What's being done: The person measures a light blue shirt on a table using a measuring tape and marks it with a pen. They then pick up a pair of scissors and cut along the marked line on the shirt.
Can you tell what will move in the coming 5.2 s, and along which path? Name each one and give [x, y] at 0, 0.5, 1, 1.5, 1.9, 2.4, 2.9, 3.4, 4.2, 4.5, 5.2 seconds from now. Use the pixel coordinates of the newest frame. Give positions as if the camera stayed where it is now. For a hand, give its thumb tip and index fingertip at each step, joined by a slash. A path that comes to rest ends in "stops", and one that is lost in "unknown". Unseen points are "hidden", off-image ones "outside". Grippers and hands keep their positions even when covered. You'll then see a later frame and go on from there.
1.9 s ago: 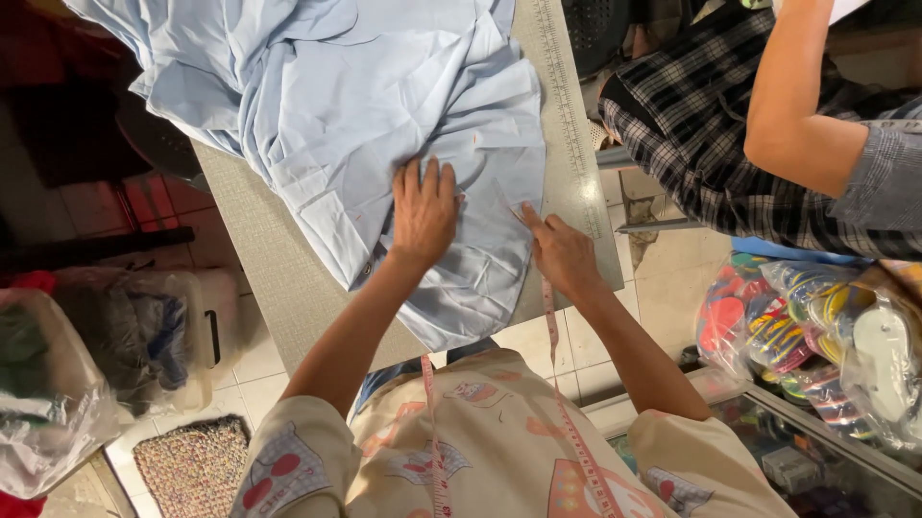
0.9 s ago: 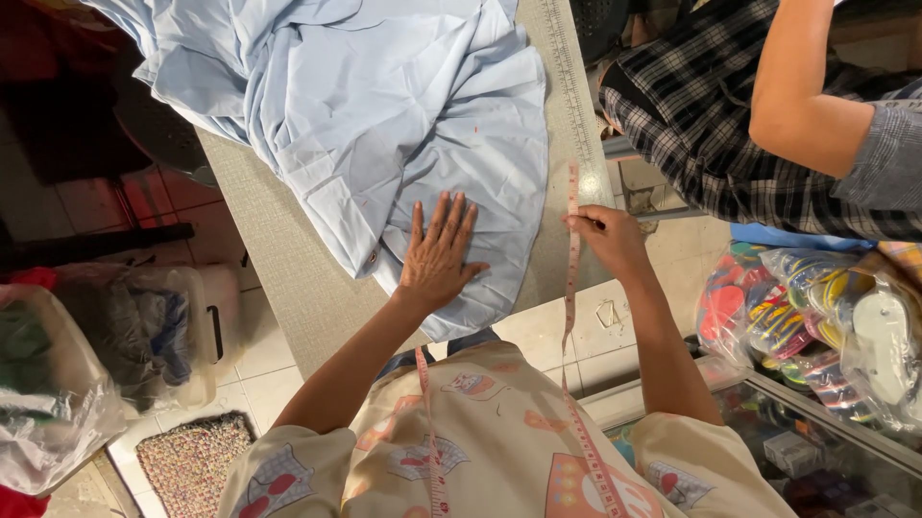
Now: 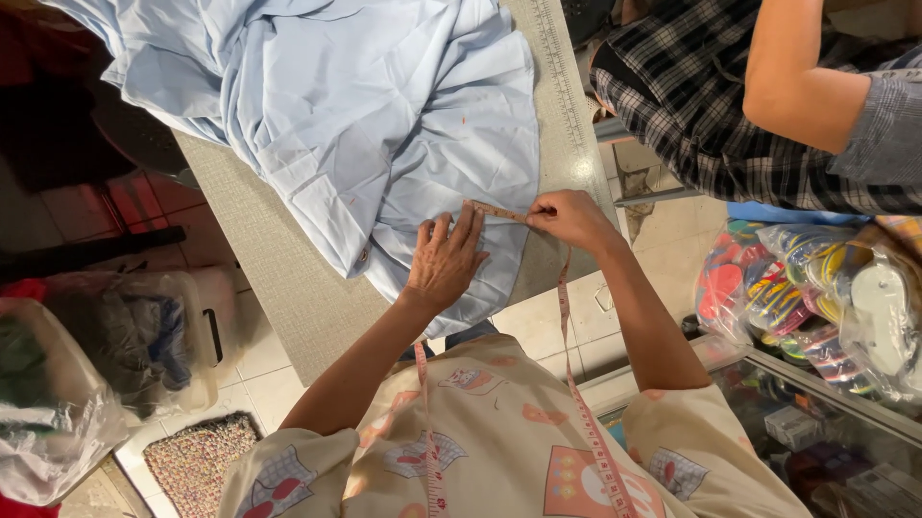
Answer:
light blue shirt: [353, 115] [353, 115] [353, 115] [353, 115] [353, 115] [353, 115] [353, 115] [353, 115] [347, 94] [341, 89] [349, 96]
pink measuring tape: [563, 281] [578, 277] [575, 274] [559, 265] [534, 310] [532, 312] [535, 272] [553, 305] [561, 234] [562, 230] [533, 310]
orange marking chalk: hidden hidden hidden hidden [478, 196] [475, 195] [515, 192] hidden hidden hidden hidden
left hand: [485, 250]/[481, 210] [484, 249]/[480, 211] [489, 252]/[482, 213] [492, 252]/[482, 216] [492, 255]/[482, 215] [491, 254]/[481, 218] [490, 257]/[482, 217] [486, 255]/[488, 217] [477, 205]/[449, 131] [495, 223]/[479, 167] [499, 196]/[498, 200]
right hand: [526, 220]/[530, 220] [545, 221]/[545, 220] [546, 221]/[547, 221] [567, 201]/[560, 188] [475, 200]/[475, 194] [470, 201]/[475, 197] [515, 179]/[511, 173] [536, 235]/[541, 226] [552, 142]/[534, 107] [548, 140]/[533, 104] [521, 243]/[501, 219]

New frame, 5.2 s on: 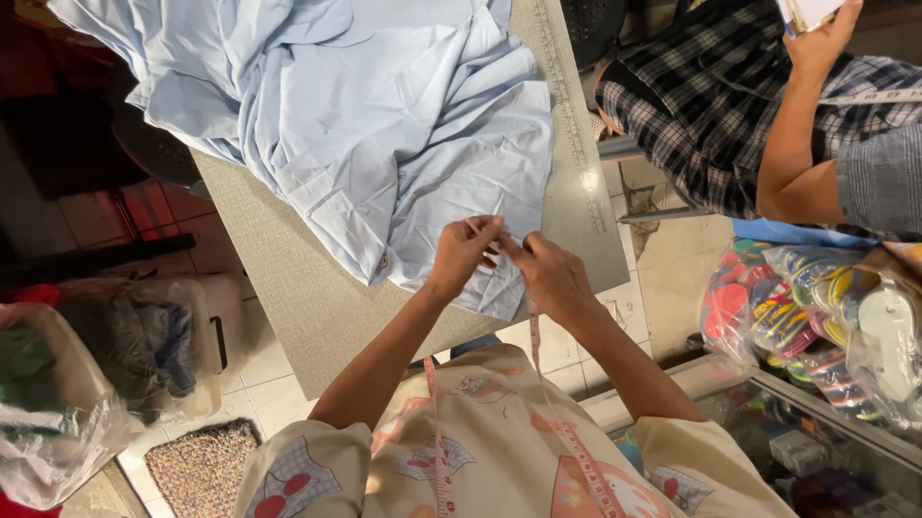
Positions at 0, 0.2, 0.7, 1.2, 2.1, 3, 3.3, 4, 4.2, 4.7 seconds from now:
pink measuring tape: [534, 331] [536, 312] [566, 286] [566, 281] [568, 281] [560, 285] [562, 285] [557, 358] [562, 241] [562, 241]
left hand: [503, 218]/[502, 221] [481, 221]/[492, 223] [488, 214]/[479, 210] [462, 217]/[472, 210] [477, 208]/[479, 201] [495, 249]/[493, 220] [497, 248]/[492, 219] stops
right hand: [524, 264]/[504, 240] [515, 277]/[516, 251] [549, 223]/[554, 220] [551, 217]/[551, 215] [554, 217]/[556, 215] [557, 219]/[557, 217] [556, 218]/[557, 217] [481, 205]/[487, 201] stops

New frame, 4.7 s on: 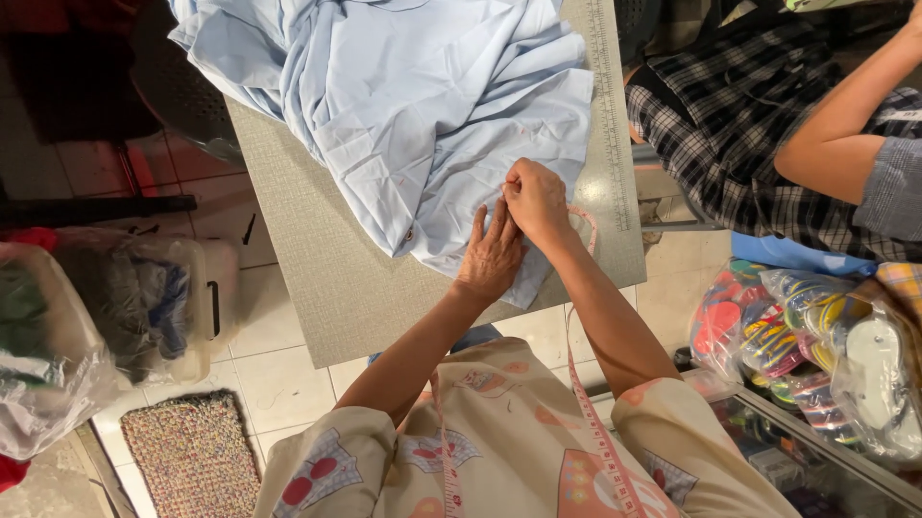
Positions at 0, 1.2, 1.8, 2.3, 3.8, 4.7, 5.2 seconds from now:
pink measuring tape: [591, 233] [587, 344] [568, 349] [557, 356] [562, 352] [564, 352] [568, 321]
left hand: [527, 241]/[521, 212] [480, 283]/[491, 271] [506, 319]/[497, 282] [502, 310]/[505, 280] [495, 304]/[499, 283] [498, 305]/[503, 274] [498, 306]/[499, 274]
right hand: [506, 186]/[512, 184] [556, 283]/[554, 278] [549, 291]/[549, 284] [546, 291]/[548, 280] [548, 290]/[551, 284] [555, 292]/[554, 284] [508, 258]/[512, 252]

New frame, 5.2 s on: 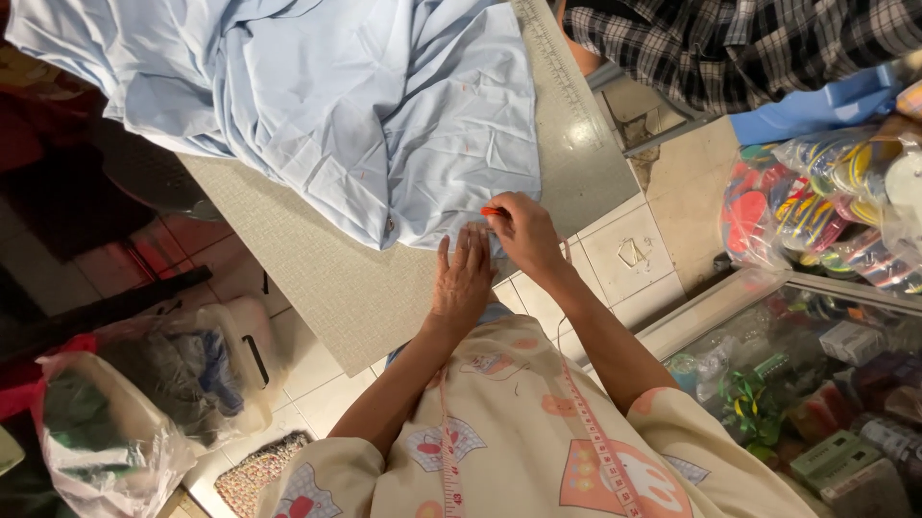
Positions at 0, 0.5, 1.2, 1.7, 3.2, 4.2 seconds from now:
pink measuring tape: [566, 256] [560, 247] [566, 275] [565, 297] [553, 308] [553, 265]
left hand: [496, 265]/[484, 234] [498, 270]/[488, 240] [496, 267]/[486, 233] [494, 269]/[486, 234] [480, 282]/[480, 255] [489, 290]/[478, 258]
right hand: [487, 216]/[489, 208] [472, 221]/[473, 216] [548, 214]/[561, 211] [545, 241]/[547, 236] [539, 256]/[539, 252] [469, 241]/[473, 236]

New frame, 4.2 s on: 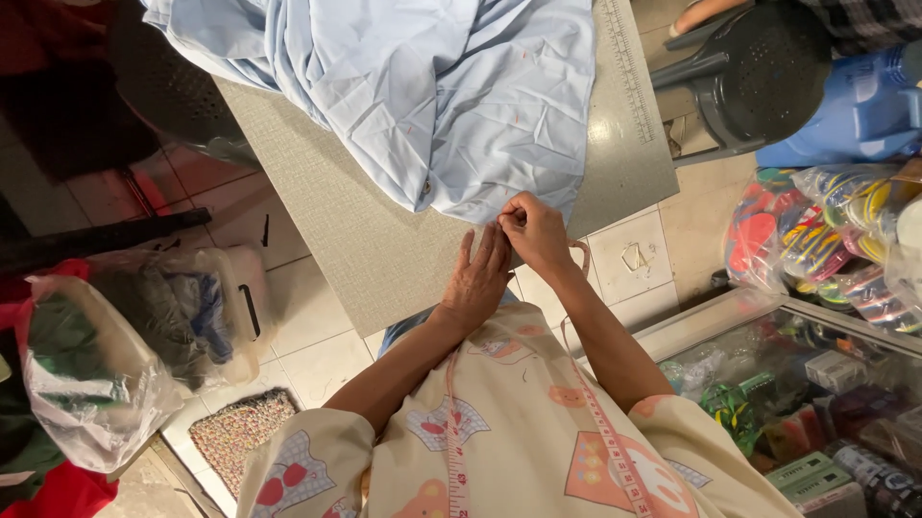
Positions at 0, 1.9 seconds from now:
right hand: [500, 218]/[505, 213] [381, 269]/[361, 258]

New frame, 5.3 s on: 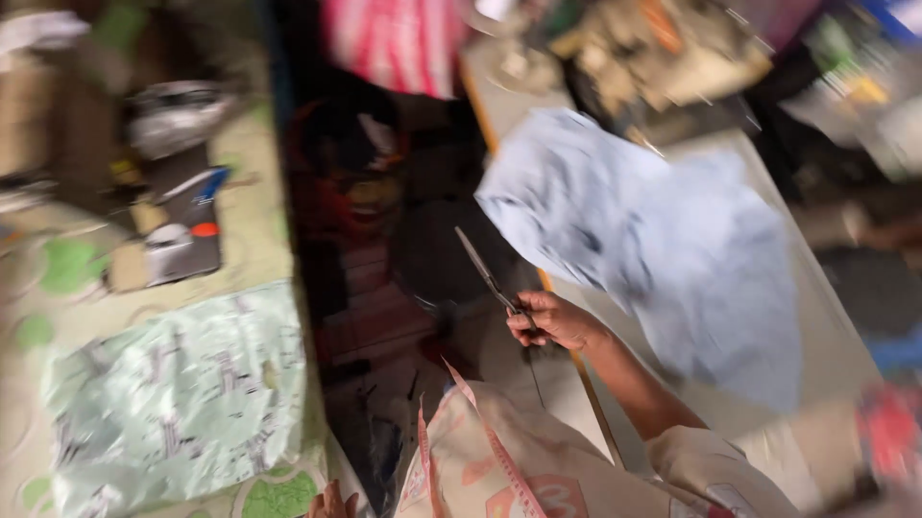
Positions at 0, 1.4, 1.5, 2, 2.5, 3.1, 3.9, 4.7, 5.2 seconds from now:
light blue shirt: [655, 237] [655, 237] [655, 237] [662, 240] [686, 243] [680, 248] stops
dark metal scissors: [497, 288] [804, 475] [807, 461] [794, 420] [814, 410] [777, 471] [760, 445] [747, 437] [747, 439]
left hand: [357, 489]/[334, 474] [711, 398]/[721, 393] [721, 385]/[730, 380] [731, 360]/[749, 337] [766, 378]/[768, 325] [751, 377]/[760, 339] [759, 378]/[756, 385] [763, 377]/[757, 384] [772, 386]/[766, 382]
right hand: [511, 321]/[517, 318] [797, 502]/[786, 509] [799, 481]/[789, 491] [785, 436]/[780, 447] [807, 435]/[806, 448] [781, 499]/[771, 511] [762, 468]/[754, 482] [743, 459]/[740, 471] [740, 464]/[743, 476]

